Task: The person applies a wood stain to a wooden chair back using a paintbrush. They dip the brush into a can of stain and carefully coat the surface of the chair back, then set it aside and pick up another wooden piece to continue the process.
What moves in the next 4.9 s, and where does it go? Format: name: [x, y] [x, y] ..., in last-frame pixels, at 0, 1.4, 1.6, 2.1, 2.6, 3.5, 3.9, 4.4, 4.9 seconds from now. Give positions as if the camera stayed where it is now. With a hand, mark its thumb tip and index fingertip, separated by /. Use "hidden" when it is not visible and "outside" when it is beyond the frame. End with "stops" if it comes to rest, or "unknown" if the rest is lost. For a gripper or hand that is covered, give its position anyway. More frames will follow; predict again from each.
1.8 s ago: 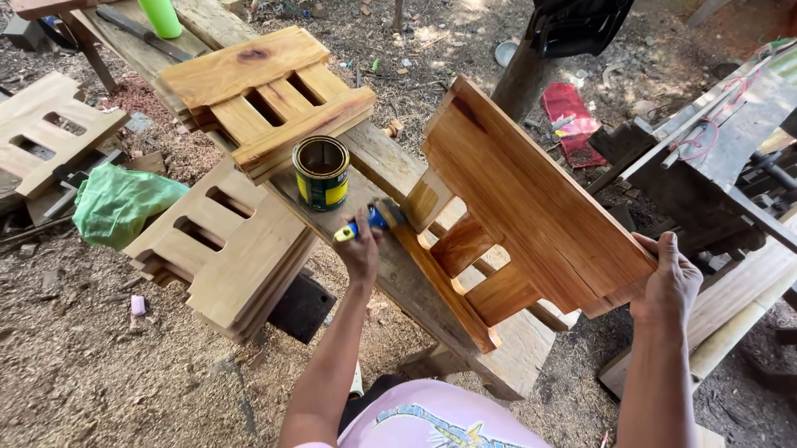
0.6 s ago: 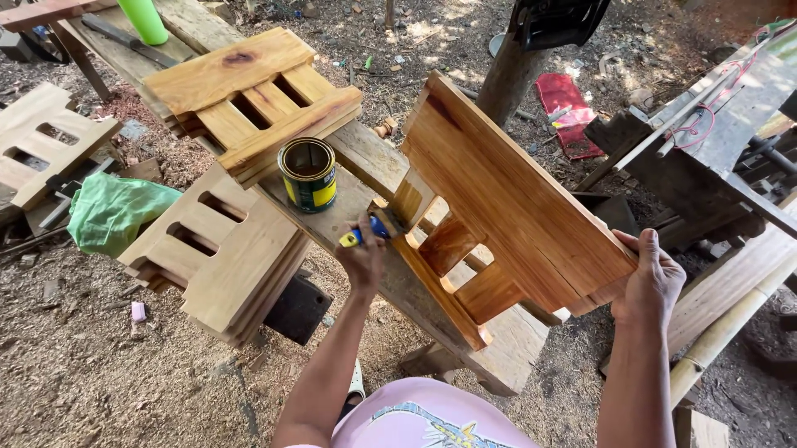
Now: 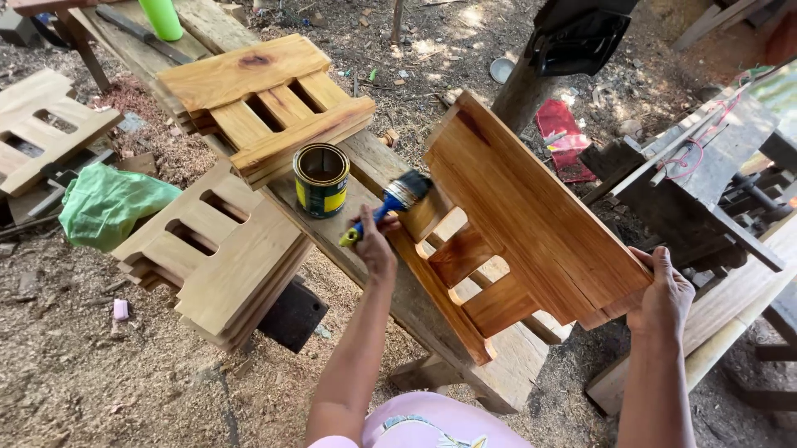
paintbrush with blue and yellow handle: [391, 203] [376, 231] [392, 207] [395, 235] [411, 216] [403, 222] [408, 225] [434, 260] [457, 309]
left hand: [362, 206]/[370, 211] [355, 225]/[361, 229] [363, 208]/[373, 211] [374, 233]/[378, 241] [399, 212]/[403, 221] [387, 224]/[393, 232] [385, 231]/[395, 235] [406, 264]/[415, 267] [430, 307]/[440, 309]

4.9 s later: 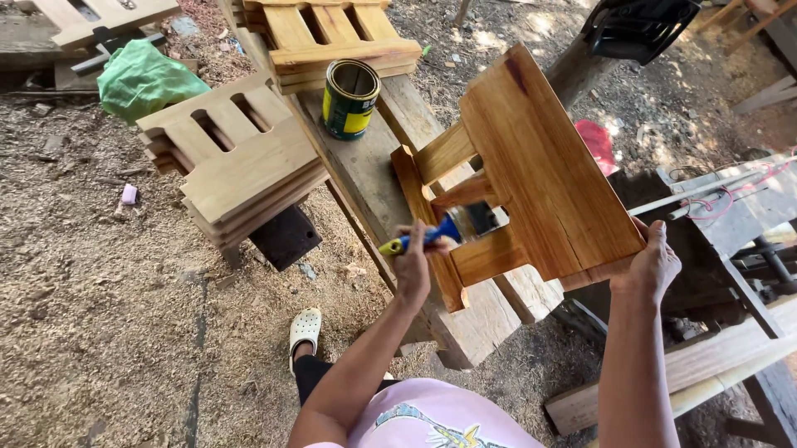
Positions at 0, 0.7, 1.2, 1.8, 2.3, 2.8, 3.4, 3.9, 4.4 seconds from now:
paintbrush with blue and yellow handle: [442, 230] [425, 220] [448, 210] [420, 201] [409, 190] [392, 134] [412, 119] [408, 118] [429, 196]
left hand: [417, 220]/[426, 227] [402, 203]/[406, 209] [424, 191]/[430, 202] [406, 205]/[410, 211] [401, 177]/[402, 186] [393, 124]/[393, 131] [397, 100]/[399, 108] [384, 115]/[392, 121] [407, 192]/[412, 199]
right hand: [663, 222]/[638, 221] [662, 223]/[632, 221] [661, 217]/[628, 218] [657, 215]/[626, 213] [657, 213]/[624, 211] [655, 208]/[623, 207] [649, 211]/[620, 210] [649, 213]/[620, 213] [653, 215]/[616, 217]

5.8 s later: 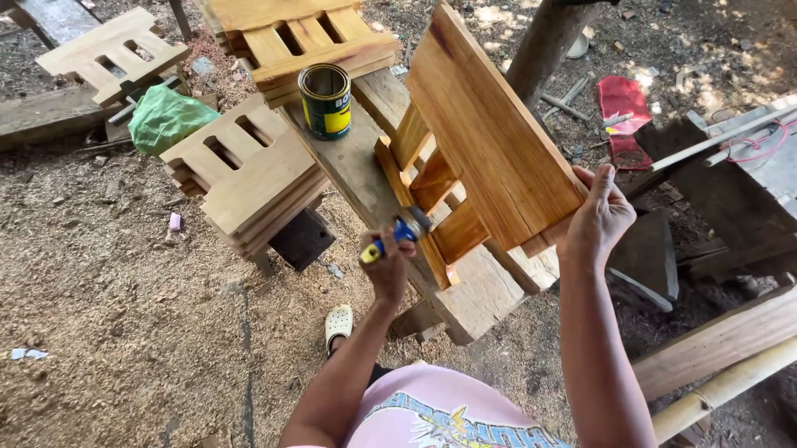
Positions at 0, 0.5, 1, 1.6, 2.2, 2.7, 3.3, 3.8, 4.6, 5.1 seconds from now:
stained wooden chair back: [473, 149] [475, 146] [478, 144] [487, 156] [498, 158] [496, 138] [489, 121] [478, 105] [487, 124] [462, 122]
paintbrush with blue and yellow handle: [398, 233] [393, 210] [418, 206] [391, 219] [386, 250] [386, 281] [364, 260] [364, 266] [353, 164] [323, 137]
left hand: [390, 224]/[392, 228] [383, 200]/[387, 209] [395, 208]/[400, 216] [371, 209]/[373, 221] [366, 241]/[370, 249] [371, 275]/[376, 280] [331, 252]/[344, 255] [345, 263]/[351, 270] [335, 144]/[341, 151] [306, 119]/[312, 128]
right hand: [612, 163]/[578, 170] [608, 161]/[573, 166] [605, 160]/[576, 164] [603, 168]/[572, 171] [635, 156]/[605, 164] [643, 94]/[641, 118] [628, 55]/[648, 85] [610, 40]/[629, 68] [629, 81]/[627, 86] [597, 101]/[572, 118]

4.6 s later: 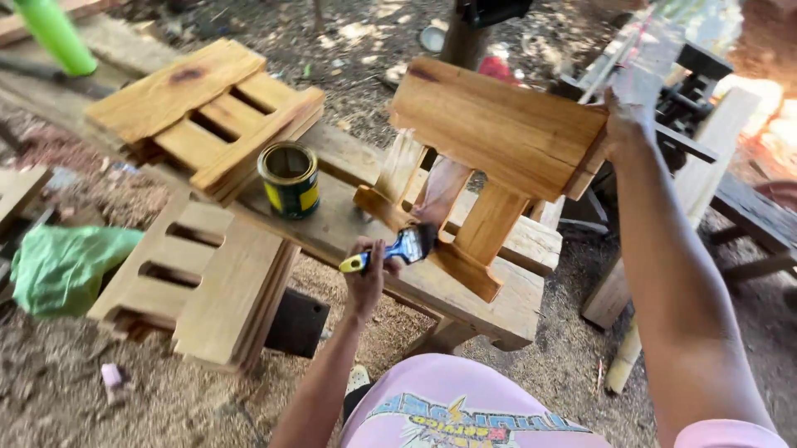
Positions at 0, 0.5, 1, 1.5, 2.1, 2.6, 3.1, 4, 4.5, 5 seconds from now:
stained wooden chair back: [479, 156] [475, 166] [455, 181] [459, 178] stops
paintbrush with blue and yellow handle: [395, 250] [368, 239] [321, 257] [369, 225] [386, 220] [329, 167] [348, 180] [302, 183] [332, 185] [341, 164]
left hand: [369, 237]/[373, 241] [342, 228]/[349, 234] [300, 251]/[305, 258] [347, 217]/[356, 224] [363, 224]/[371, 227] [335, 180]/[337, 183] [340, 185]/[343, 192] [285, 180]/[292, 187] [335, 177]/[333, 185] [351, 160]/[345, 160]
right hand: [610, 86]/[603, 89] [614, 115]/[590, 134] [609, 148]/[590, 169] [617, 171]/[595, 194] [613, 165]/[592, 185] [620, 164]/[602, 181] [616, 160]/[600, 176] [620, 180]/[598, 200] [618, 172]/[600, 190] [618, 168]/[603, 181]

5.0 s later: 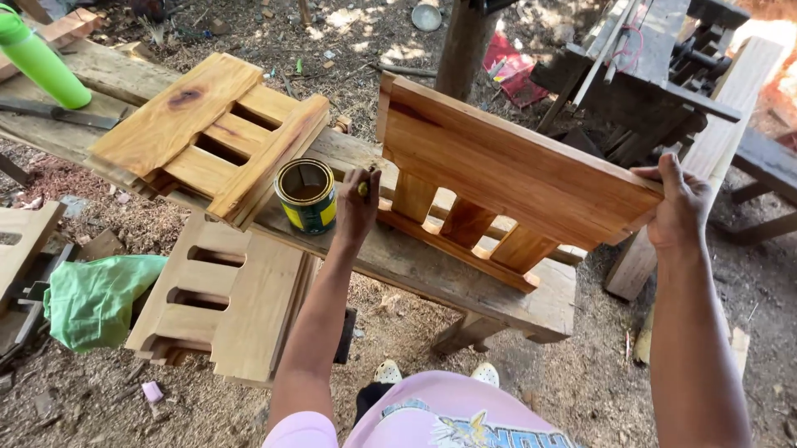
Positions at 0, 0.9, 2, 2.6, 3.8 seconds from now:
stained wooden chair back: [498, 180] [500, 185] [509, 189] [525, 188] [462, 298]
paintbrush with blue and yellow handle: [367, 182] [444, 254] [445, 240] [482, 283] [200, 286]
left hand: [378, 176]/[371, 176] [444, 272]/[439, 270] [454, 240]/[452, 234] [495, 273]/[482, 284] [168, 281]/[182, 289]
right hand: [670, 157]/[653, 172] [668, 155]/[647, 173] [669, 156]/[642, 170] [678, 157]/[648, 173] [575, 412]/[565, 399]

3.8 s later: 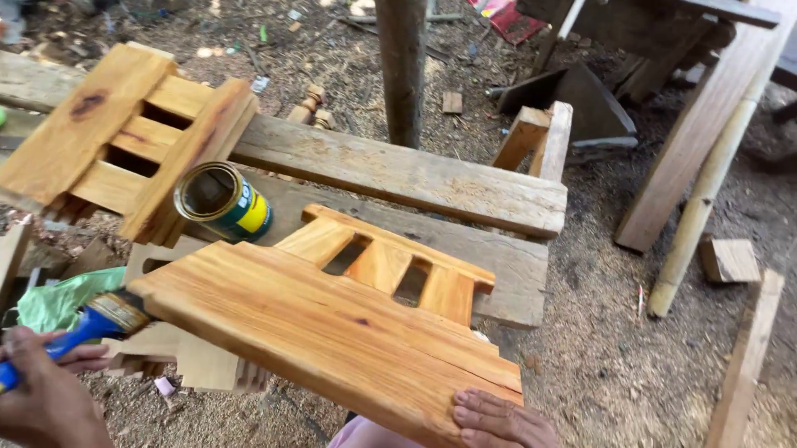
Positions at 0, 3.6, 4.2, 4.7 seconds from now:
stained wooden chair back: [355, 317] [392, 283] [408, 206] [423, 177]
paintbrush with blue and yellow handle: [77, 333] [139, 136] [183, 191] [204, 199]
left hand: [29, 339]/[57, 341] [82, 115]/[110, 130] [137, 205]/[165, 204] [160, 214]/[188, 223]
right hand: [475, 442]/[464, 428] [603, 332]/[585, 338] [634, 185]/[602, 212] [640, 125]/[587, 166]

